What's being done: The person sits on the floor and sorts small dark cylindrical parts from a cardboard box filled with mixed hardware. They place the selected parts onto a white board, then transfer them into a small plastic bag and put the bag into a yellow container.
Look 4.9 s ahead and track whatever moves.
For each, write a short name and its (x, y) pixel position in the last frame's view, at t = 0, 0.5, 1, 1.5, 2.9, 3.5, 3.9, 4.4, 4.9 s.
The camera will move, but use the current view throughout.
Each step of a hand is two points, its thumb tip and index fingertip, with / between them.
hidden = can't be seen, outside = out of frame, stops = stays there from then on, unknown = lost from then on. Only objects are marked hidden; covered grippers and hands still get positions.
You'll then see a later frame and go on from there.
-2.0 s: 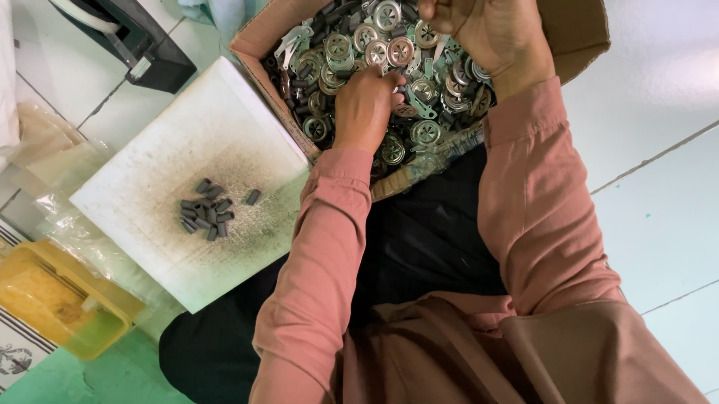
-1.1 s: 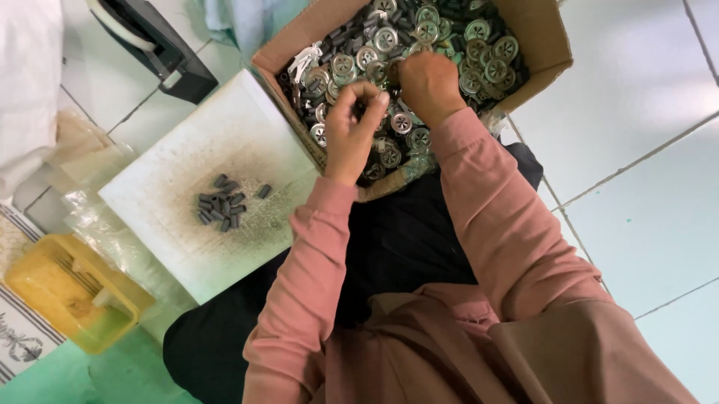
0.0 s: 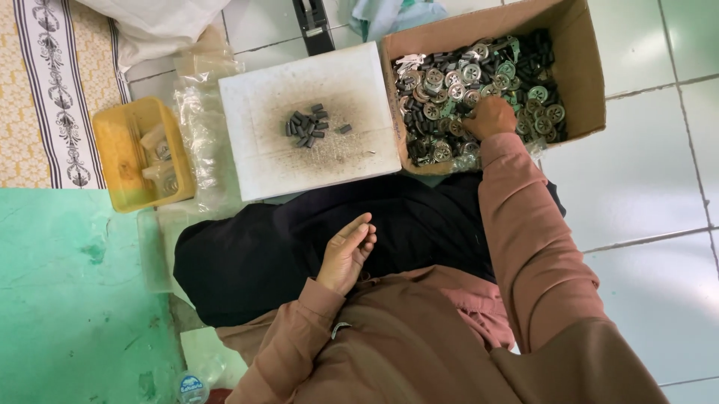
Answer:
small dark cylindrical parts: (307, 126) (307, 126) (307, 126) (307, 126) (320, 126) (316, 122) (319, 122) (321, 122) (315, 125)
left hand: (367, 228)/(370, 216) (369, 225)/(374, 216) (329, 180)/(334, 162) (326, 144)/(343, 112) (310, 131)/(313, 120) (297, 125)/(299, 113) (305, 125)/(309, 119) (300, 127)/(303, 124) (290, 129)/(292, 114)
right hand: (466, 122)/(475, 121) (468, 119)/(472, 114) (450, 97)/(444, 91) (347, 119)/(344, 116) (326, 119)/(315, 98) (327, 109)/(306, 89) (334, 100)/(320, 79) (336, 101)/(322, 83) (336, 104)/(321, 86)

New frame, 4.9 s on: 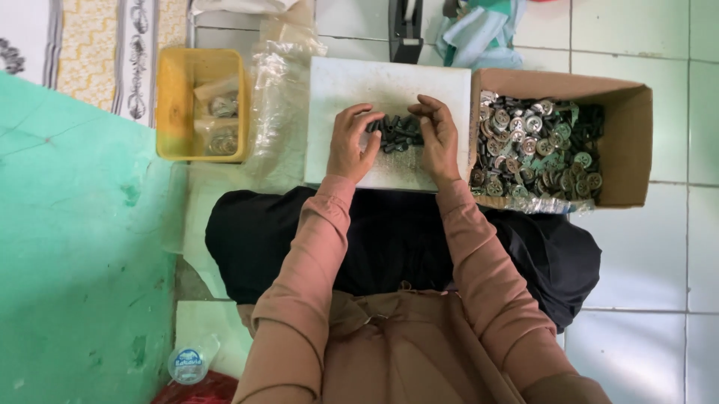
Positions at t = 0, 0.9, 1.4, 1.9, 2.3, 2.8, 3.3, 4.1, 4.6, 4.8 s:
small clear plastic bag: hidden (266, 96) (247, 105) (348, 125) (334, 193) (359, 243) (371, 262) (362, 253) (353, 244) (357, 243)
left hand: (375, 128)/(382, 114) (272, 129)/(279, 118) (257, 129)/(209, 114) (302, 176)/(299, 168) (276, 201)/(273, 207) (353, 227)/(357, 238) (370, 275)/(382, 253) (353, 233)/(363, 243) (336, 212)/(354, 224) (342, 217)/(356, 227)
right hand: (425, 118)/(420, 96) (293, 90)/(299, 71) (266, 102)/(268, 98) (419, 71)/(414, 76) (398, 184)/(411, 165) (361, 245)/(354, 246) (389, 258)/(394, 257) (379, 150)/(397, 106) (383, 129)/(394, 123) (395, 121)/(401, 116)

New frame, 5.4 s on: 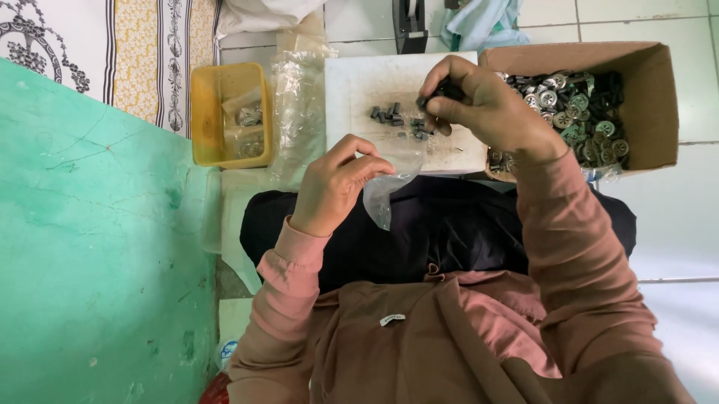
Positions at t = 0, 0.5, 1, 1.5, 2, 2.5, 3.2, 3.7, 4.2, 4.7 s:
small dark cylindrical parts: (438, 99) (394, 145) (364, 125) (364, 125) (397, 117) (411, 119) (403, 118) (449, 113) (389, 124) (394, 144)
small clear plastic bag: (390, 180) (387, 193) (376, 187) (362, 176) (382, 176) (397, 186) (401, 185) (400, 184) (392, 178) (383, 196)
left hand: (380, 165)/(389, 167) (384, 154)/(398, 169) (371, 153)/(391, 165) (351, 165)/(363, 176) (367, 165)/(383, 174) (381, 176)/(392, 187) (391, 177)/(400, 184) (384, 179)/(398, 183) (381, 175)/(394, 177) (385, 163)/(401, 174)
right hand: (431, 102)/(426, 98) (407, 158)/(391, 144) (402, 157)/(382, 139) (410, 143)/(431, 109) (414, 129)/(414, 124) (407, 124)/(419, 122) (407, 122)/(415, 120) (453, 86)/(441, 102) (422, 102)/(437, 104) (399, 157)/(387, 152)

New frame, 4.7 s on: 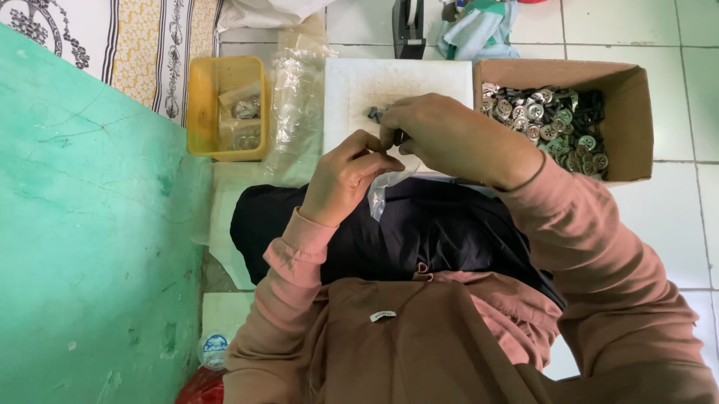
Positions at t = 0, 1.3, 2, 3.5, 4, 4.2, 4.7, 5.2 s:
small dark cylindrical parts: (399, 136) (385, 130) (405, 111) (386, 205) (393, 204) (392, 202) (396, 203) (400, 202)
small clear plastic bag: (386, 185) (390, 173) (408, 185) (392, 171) (402, 172) (396, 183) (404, 180) (412, 172)
left hand: (390, 153)/(405, 165) (385, 164)/(399, 173) (400, 175)/(416, 185) (394, 163)/(405, 175) (396, 169)/(410, 179) (386, 167)/(402, 177) (394, 169)/(410, 178) (406, 170)/(421, 179)
right hand: (403, 149)/(391, 143) (381, 132)/(390, 123) (397, 105)/(405, 110) (431, 100)/(442, 80) (405, 147)/(398, 139) (409, 159)/(406, 142) (434, 150)/(421, 144) (430, 146)/(429, 136)

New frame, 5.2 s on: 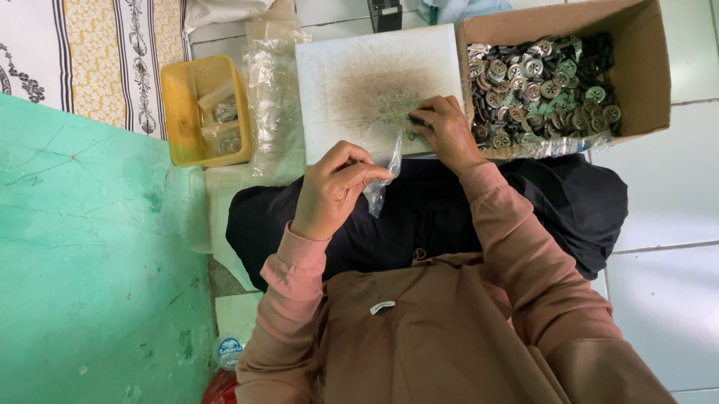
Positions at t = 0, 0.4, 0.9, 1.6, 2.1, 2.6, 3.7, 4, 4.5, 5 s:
small clear plastic bag: (382, 166) (379, 168) (381, 167) (377, 189) (377, 166) (383, 170) (378, 173) (380, 176) (378, 180) (378, 167)
right hand: (415, 126)/(412, 116) (425, 111)/(422, 111) (427, 103)/(421, 108) (383, 148)/(376, 150) (410, 140)/(425, 96) (408, 132)/(400, 124) (416, 112)/(414, 106) (394, 120)/(402, 110) (412, 107)/(403, 98) (414, 128)/(407, 133)

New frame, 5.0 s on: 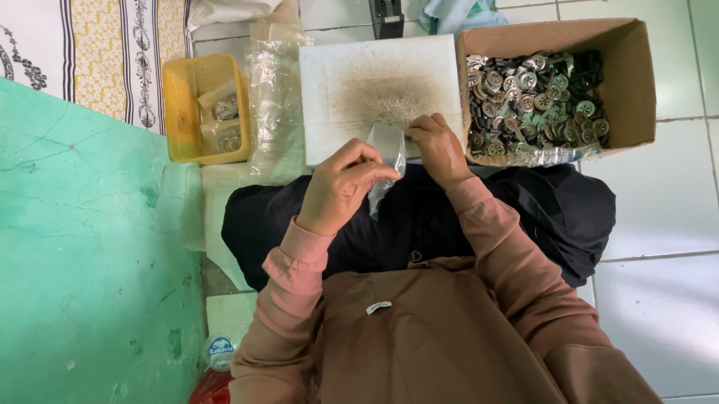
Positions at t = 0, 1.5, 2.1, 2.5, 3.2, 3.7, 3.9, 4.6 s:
small dark cylindrical parts: (376, 199) (351, 149) (357, 151) (379, 143) (373, 154) (394, 156) (402, 148) (403, 146)
small clear plastic bag: (385, 164) (363, 120) (374, 118) (375, 114) (395, 97) (393, 109) (402, 107) (399, 98)
left hand: (385, 164)/(398, 175) (367, 106)/(371, 110) (368, 106)/(379, 121) (346, 134)/(308, 95) (387, 167)/(384, 155) (410, 199)/(401, 179) (409, 197)/(411, 179) (404, 131)/(402, 105)
right hand: (416, 131)/(408, 135) (381, 65)/(367, 62) (375, 129)/(387, 71) (378, 113)/(385, 106) (416, 66)/(420, 65) (411, 61)/(413, 57) (414, 63)/(418, 55) (398, 113)/(387, 85)

